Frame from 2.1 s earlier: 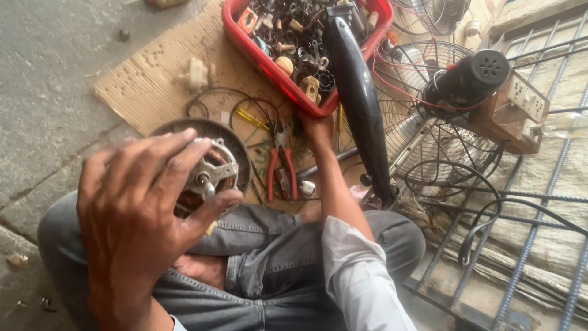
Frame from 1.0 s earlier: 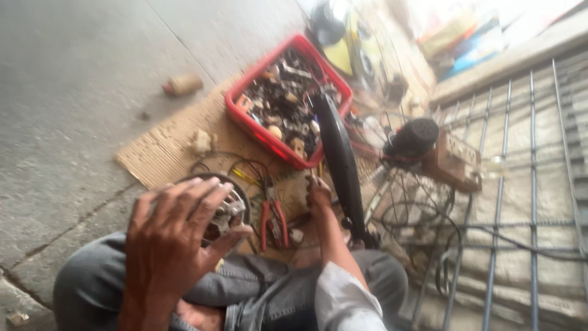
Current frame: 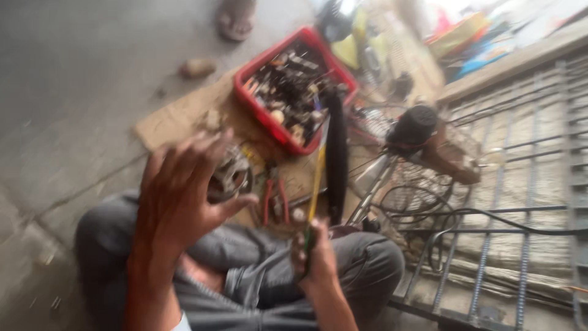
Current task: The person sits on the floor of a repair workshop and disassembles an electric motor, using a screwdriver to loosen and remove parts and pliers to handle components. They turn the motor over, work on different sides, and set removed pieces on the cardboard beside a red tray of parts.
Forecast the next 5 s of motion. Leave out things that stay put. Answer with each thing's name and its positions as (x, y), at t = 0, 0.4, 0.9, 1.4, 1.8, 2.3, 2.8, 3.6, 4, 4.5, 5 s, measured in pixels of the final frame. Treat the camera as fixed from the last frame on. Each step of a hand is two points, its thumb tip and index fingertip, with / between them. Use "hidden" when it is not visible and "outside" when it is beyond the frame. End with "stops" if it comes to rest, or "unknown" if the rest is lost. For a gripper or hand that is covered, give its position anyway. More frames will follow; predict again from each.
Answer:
long screwdriver with green handle and yellow shaft: (315, 193) (290, 179) (285, 193) (334, 180) (391, 159) (355, 153) (355, 150) (347, 151) (342, 156) (382, 158) (436, 99)
electric fan motor with round black base: (226, 173) (226, 173) (226, 173) (226, 173) (226, 176) (212, 168) (214, 166) (219, 164) (228, 170) (230, 173) (220, 169)
left hand: (256, 202)/(224, 133) (291, 205)/(286, 174) (316, 218)/(313, 210) (323, 173)/(320, 167) (254, 184)/(247, 163) (236, 189)/(263, 178) (238, 190)/(265, 173) (252, 185)/(265, 142) (247, 185)/(264, 142) (250, 187)/(255, 156) (249, 180)/(241, 167)
right hand: (319, 221)/(307, 228) (296, 239)/(291, 217) (285, 237)/(298, 207) (378, 223)/(401, 214) (437, 183)/(462, 165) (415, 166)/(428, 154) (425, 164)/(428, 159) (434, 108)/(412, 119) (475, 68)/(432, 96) (426, 40)/(399, 80) (436, 55)/(437, 24)

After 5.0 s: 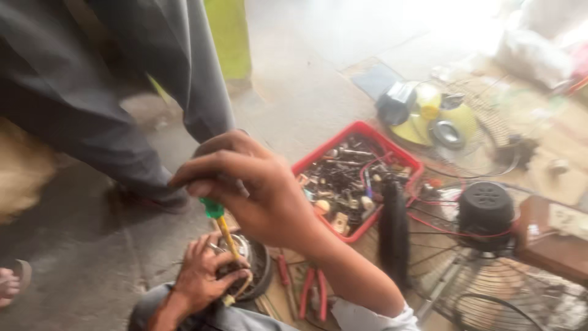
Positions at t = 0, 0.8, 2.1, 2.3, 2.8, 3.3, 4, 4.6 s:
long screwdriver with green handle and yellow shaft: (222, 223) (150, 279) (200, 239) (191, 249) (197, 238) (185, 251) (188, 251) (191, 250)
electric fan motor with round black base: (239, 263) (232, 280) (223, 266) (216, 278) (215, 276) (221, 269) (228, 269) (225, 271)
left hand: (247, 276)/(244, 262) (253, 280)/(249, 256) (234, 288)/(232, 256) (236, 288)/(233, 265) (236, 286)/(235, 264) (236, 287)/(229, 273) (235, 286)/(234, 266) (237, 287)/(234, 271)
right hand: (187, 194)/(172, 177) (149, 225)/(137, 204) (196, 267)/(200, 237) (196, 264)/(195, 241) (195, 264)/(200, 232) (181, 278)/(185, 250) (193, 273)/(189, 252) (195, 274)/(190, 253)

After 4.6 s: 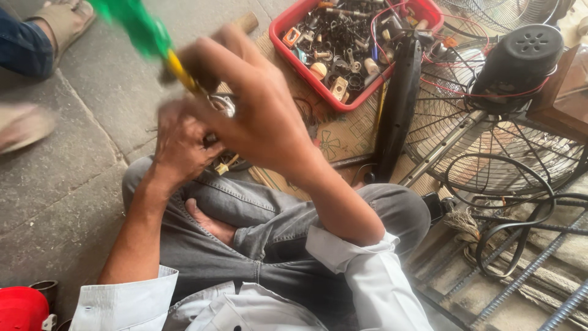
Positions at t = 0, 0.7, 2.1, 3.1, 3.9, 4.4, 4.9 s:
long screwdriver with green handle and yellow shaft: (175, 64) (176, 69) (184, 63) (189, 45) (202, 71) (185, 79) (189, 81)
electric fan motor with round black base: (218, 127) (220, 126) (228, 128) (238, 132) (226, 124) (228, 127) (231, 128)
left hand: (233, 144)/(228, 128) (228, 146)/(227, 122) (229, 134)/(218, 116) (228, 117)/(218, 93) (239, 117)/(214, 92) (243, 119)/(205, 87) (240, 138)/(224, 109)
right hand: (187, 101)/(175, 67) (182, 95)/(178, 58) (187, 86)/(172, 58) (191, 77)/(165, 28) (186, 95)/(162, 52) (183, 105)/(163, 68) (183, 105)/(166, 72)

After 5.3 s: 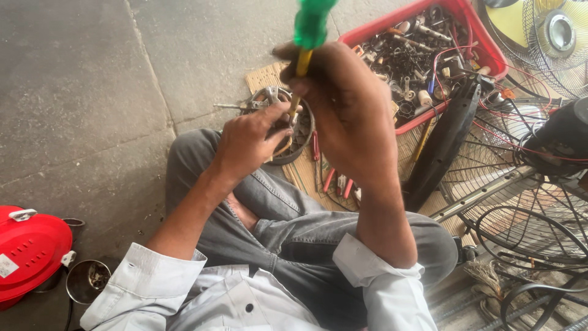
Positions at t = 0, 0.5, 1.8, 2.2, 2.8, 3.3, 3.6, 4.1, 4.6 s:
long screwdriver with green handle and yellow shaft: (304, 59) (453, 30) (373, 57) (340, 33) outside outside outside outside outside
electric fan motor with round black base: (283, 124) (280, 116) (280, 116) (280, 116) (280, 116) (287, 114) (288, 113) (276, 118) (276, 120)
long thin metal bolt: hidden hidden (103, 151) (107, 161) (113, 173) (117, 182) (117, 182) hidden hidden
left hand: (292, 133)/(291, 106) (290, 127)/(298, 121) (119, 137)/(110, 133) (133, 190)/(133, 186) (230, 80)/(230, 67) (251, 90)/(263, 74) (253, 90)/(265, 70) (247, 97)/(235, 63) (278, 141)/(268, 90)
right hand: (296, 78)/(291, 52) (438, 32)/outside (410, 42)/(508, 3) (387, 22)/outside outside outside outside outside outside

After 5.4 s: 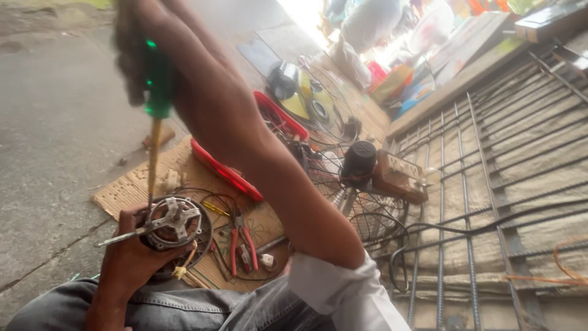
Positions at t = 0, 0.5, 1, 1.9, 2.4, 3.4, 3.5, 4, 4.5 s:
long screwdriver with green handle and yellow shaft: (156, 127) (168, 142) (158, 138) (160, 113) (161, 147) (172, 148) (156, 124) (159, 154) (166, 125)
right hand: outside/(158, 63) (169, 14)/(184, 79) (169, 80)/(169, 91) outside/(147, 51) (161, 37)/(159, 82) (186, 45)/(193, 92) (178, 33)/(194, 88) (172, 34)/(192, 91) (184, 25)/(188, 77)

